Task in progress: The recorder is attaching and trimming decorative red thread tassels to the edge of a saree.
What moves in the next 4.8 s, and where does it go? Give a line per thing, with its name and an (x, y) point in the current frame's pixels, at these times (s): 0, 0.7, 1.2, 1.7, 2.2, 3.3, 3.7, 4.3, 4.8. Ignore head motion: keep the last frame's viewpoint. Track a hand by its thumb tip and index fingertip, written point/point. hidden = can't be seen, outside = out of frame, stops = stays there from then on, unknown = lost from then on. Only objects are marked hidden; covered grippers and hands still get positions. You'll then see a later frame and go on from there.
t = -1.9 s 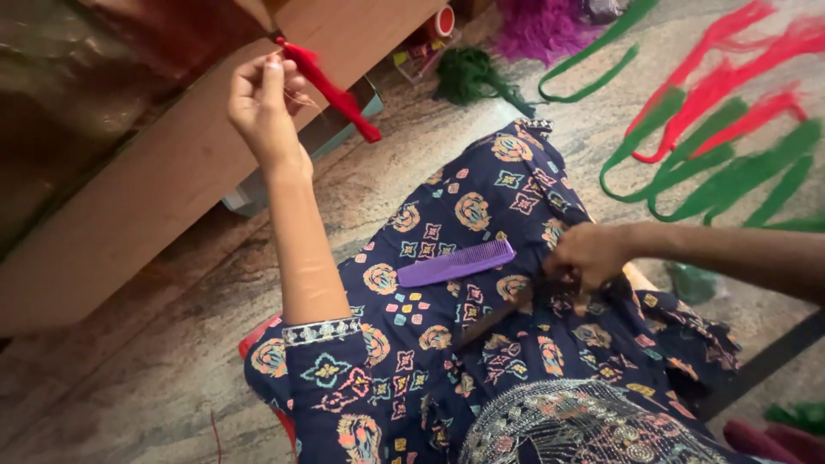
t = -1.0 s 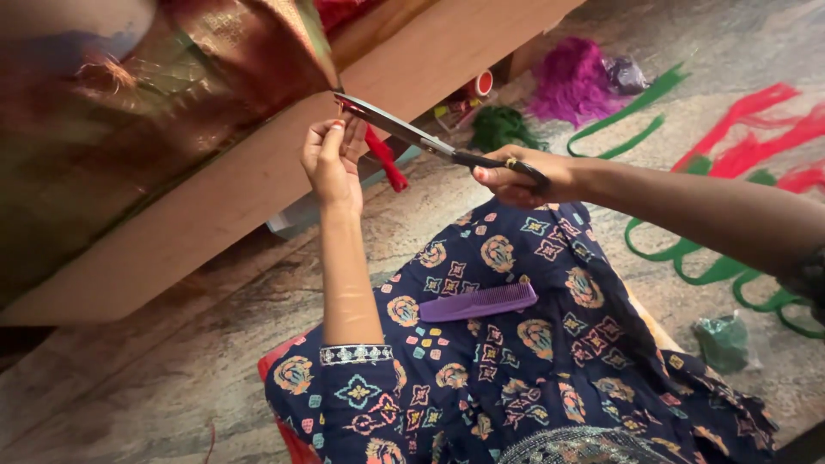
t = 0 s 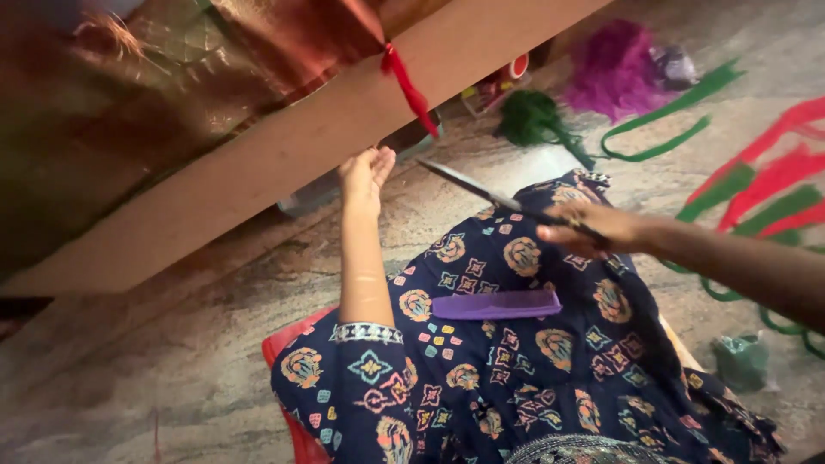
black-handled scissors: (513, 206) (520, 254) (515, 243) (515, 235) (513, 239) (510, 236) (508, 236) (554, 98) (539, 45)
long red thread bundle: (412, 94) (412, 94) (412, 94) (412, 94) (412, 94) (413, 105) (411, 103) (412, 116) (416, 118)
white tray with teal rim: (322, 191) (359, 161) (378, 165) (384, 144) stops
left hand: (372, 149)/(373, 147) (393, 163)/(375, 143) (434, 211)/(418, 176) (356, 81)/(350, 87) (357, 64)/(357, 52) (380, 59)/(385, 52) (371, 48)/(392, 40) (391, 66)/(407, 68) (400, 67)/(416, 68)
right hand: (544, 229)/(563, 240) (543, 273)/(549, 287) (535, 265)/(539, 277) (530, 257)/(546, 270) (527, 256)/(545, 270) (525, 250)/(550, 268) (524, 251)/(546, 268) (585, 149)/(611, 133) (587, 104)/(603, 52)

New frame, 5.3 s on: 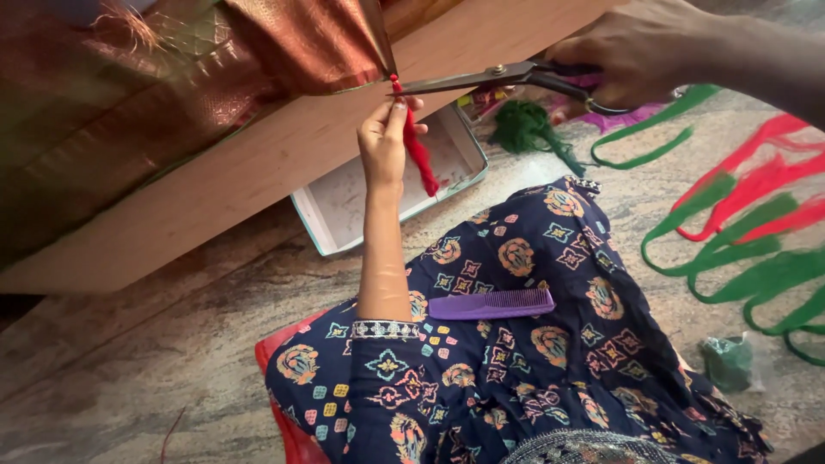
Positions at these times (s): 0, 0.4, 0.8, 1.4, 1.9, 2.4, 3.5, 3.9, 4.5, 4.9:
black-handled scissors: (509, 75) (505, 78) (508, 80) (507, 81) (508, 81) (563, 162) (535, 380) stops
long red thread bundle: (416, 148) (416, 151) (419, 154) (417, 153) (418, 154) (413, 156) (500, 217) (527, 224) (509, 217) (509, 217)
left hand: (401, 100)/(420, 101) (400, 101)/(417, 102) (404, 100)/(419, 106) (402, 101)/(419, 104) (405, 99)/(421, 101) (390, 113)/(407, 114) (357, 175)/(366, 171) (362, 181)/(358, 180) (361, 72)/(369, 70) (364, 69)/(367, 63)
right hand: (557, 129)/(562, 71) (556, 124)/(570, 87) (563, 129)/(559, 91) (560, 140)/(552, 80) (566, 129)/(584, 93) (571, 211)/(595, 190) (565, 256)/(563, 260) (588, 261)/(589, 253) (436, 61)/(426, 58) (391, 92)/(398, 36)

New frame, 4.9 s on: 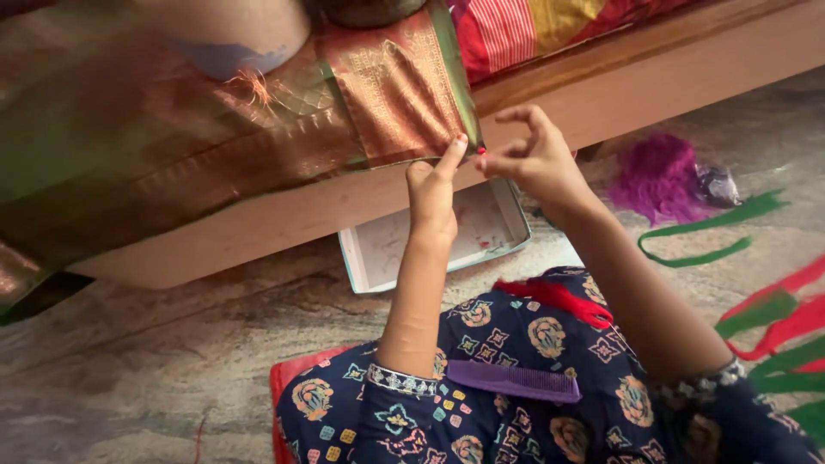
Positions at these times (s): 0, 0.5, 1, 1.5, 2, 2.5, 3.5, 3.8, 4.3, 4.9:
black-handled scissors: outside outside outside (577, 463) (627, 239) (661, 167) (647, 154) (652, 177) outside outside
left hand: (460, 139)/(461, 133) (464, 140)/(466, 135) (452, 137)/(467, 139) (472, 132)/(483, 136) (489, 137)/(495, 137) (491, 143)/(500, 143) (492, 146)/(498, 147) (482, 156)/(486, 156) (499, 147)/(509, 142) (500, 240)/(503, 237)
right hand: (482, 165)/(498, 116) (488, 159)/(500, 119) (569, 362)/(571, 362) outside/(608, 453) (676, 279)/(672, 266) (706, 210)/(679, 177) (695, 203)/(654, 148) (709, 224)/(678, 184) outside (616, 429)/(602, 423)

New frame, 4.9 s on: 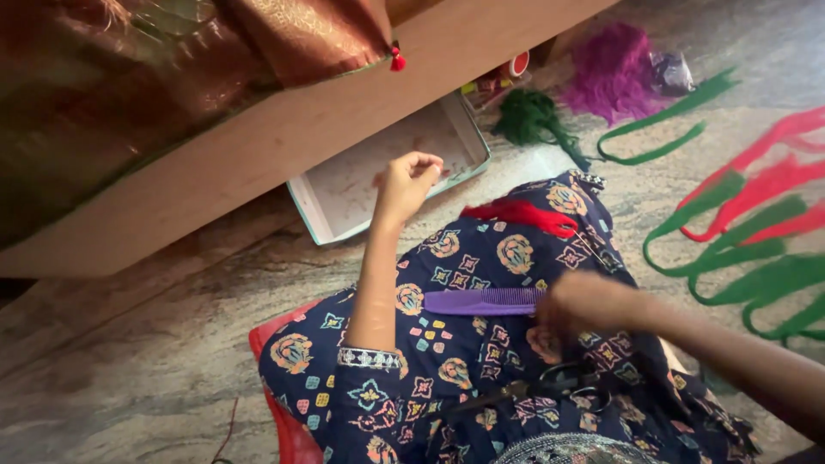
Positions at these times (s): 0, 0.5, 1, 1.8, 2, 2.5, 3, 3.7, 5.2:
purple comb: (485, 302) (485, 302) (485, 302) (574, 192) (558, 226) (579, 197) (609, 165) (551, 205) (543, 178)
long red thread bundle: (522, 214) (520, 209) (509, 173) (535, 196) (541, 202) (534, 218) (530, 219) (527, 224) (518, 235)
left hand: (437, 167)/(440, 163) (483, 194)/(488, 180) (514, 134)/(528, 118) (530, 229)/(540, 230) (524, 243)/(534, 243) (498, 251)/(508, 249) (487, 252)/(495, 246) (481, 247)/(484, 238) (465, 264)/(466, 267)
right hand: (567, 330)/(554, 327) (568, 236)/(560, 227) (525, 188)/(527, 180) (578, 246)/(580, 237) (593, 237)/(599, 232) (589, 232)/(592, 221) (601, 208)/(603, 202) (587, 222)/(591, 217) (581, 194)/(560, 166)

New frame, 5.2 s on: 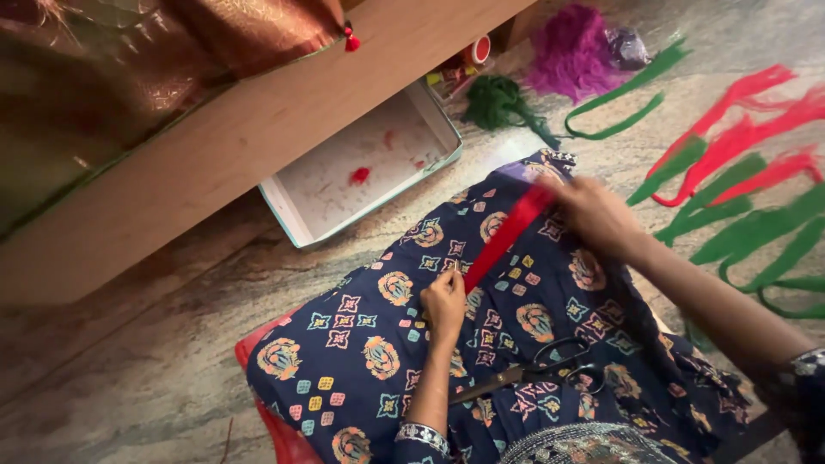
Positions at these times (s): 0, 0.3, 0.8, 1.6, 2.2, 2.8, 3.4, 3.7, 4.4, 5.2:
purple comb: (531, 177) (541, 179) (514, 203) (560, 178) (557, 195) (501, 322) stops
long red thread bundle: (507, 235) (508, 234) (504, 234) (508, 228) (508, 227) (482, 224) (430, 138) (397, 130) (383, 123) (377, 141)
left hand: (456, 269)/(458, 272) (458, 269)/(459, 271) (459, 270)/(458, 267) (458, 272)/(458, 270) (459, 269)/(458, 266) (451, 202)/(454, 196) (333, 63)/(335, 66) (336, 62)/(343, 64) (340, 64)/(351, 59) (337, 62)/(349, 61)
right hand: (570, 190)/(546, 164) (572, 215)/(543, 188) (576, 217)/(547, 181) (603, 224)/(586, 186) (610, 220)/(589, 191) (481, 225)/(466, 209) (409, 99)/(399, 93) (384, 101)/(378, 97) (369, 82)/(366, 78) (360, 77)/(353, 72)

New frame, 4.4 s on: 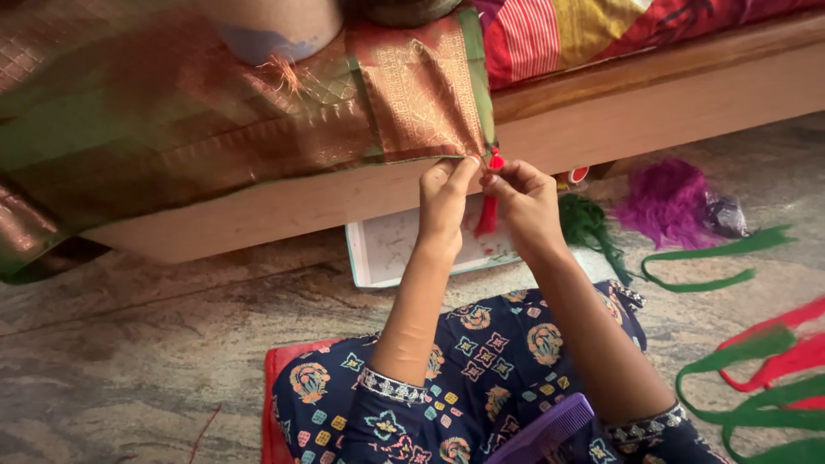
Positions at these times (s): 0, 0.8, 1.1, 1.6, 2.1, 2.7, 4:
long red thread bundle: (487, 213) (479, 227) (498, 216) (484, 229) (476, 219) (488, 227) (490, 211)
left hand: (471, 159)/(481, 157) (471, 158)/(480, 159) (471, 159)/(478, 161) (472, 161)/(482, 161) (462, 140)/(485, 153) (465, 128)/(485, 152) (481, 163)/(486, 142)
right hand: (488, 177)/(486, 174) (484, 174)/(480, 167) (489, 177)/(486, 171) (483, 174)/(479, 169) (483, 148)/(470, 151) (488, 148)/(473, 154) (489, 142)/(485, 137)

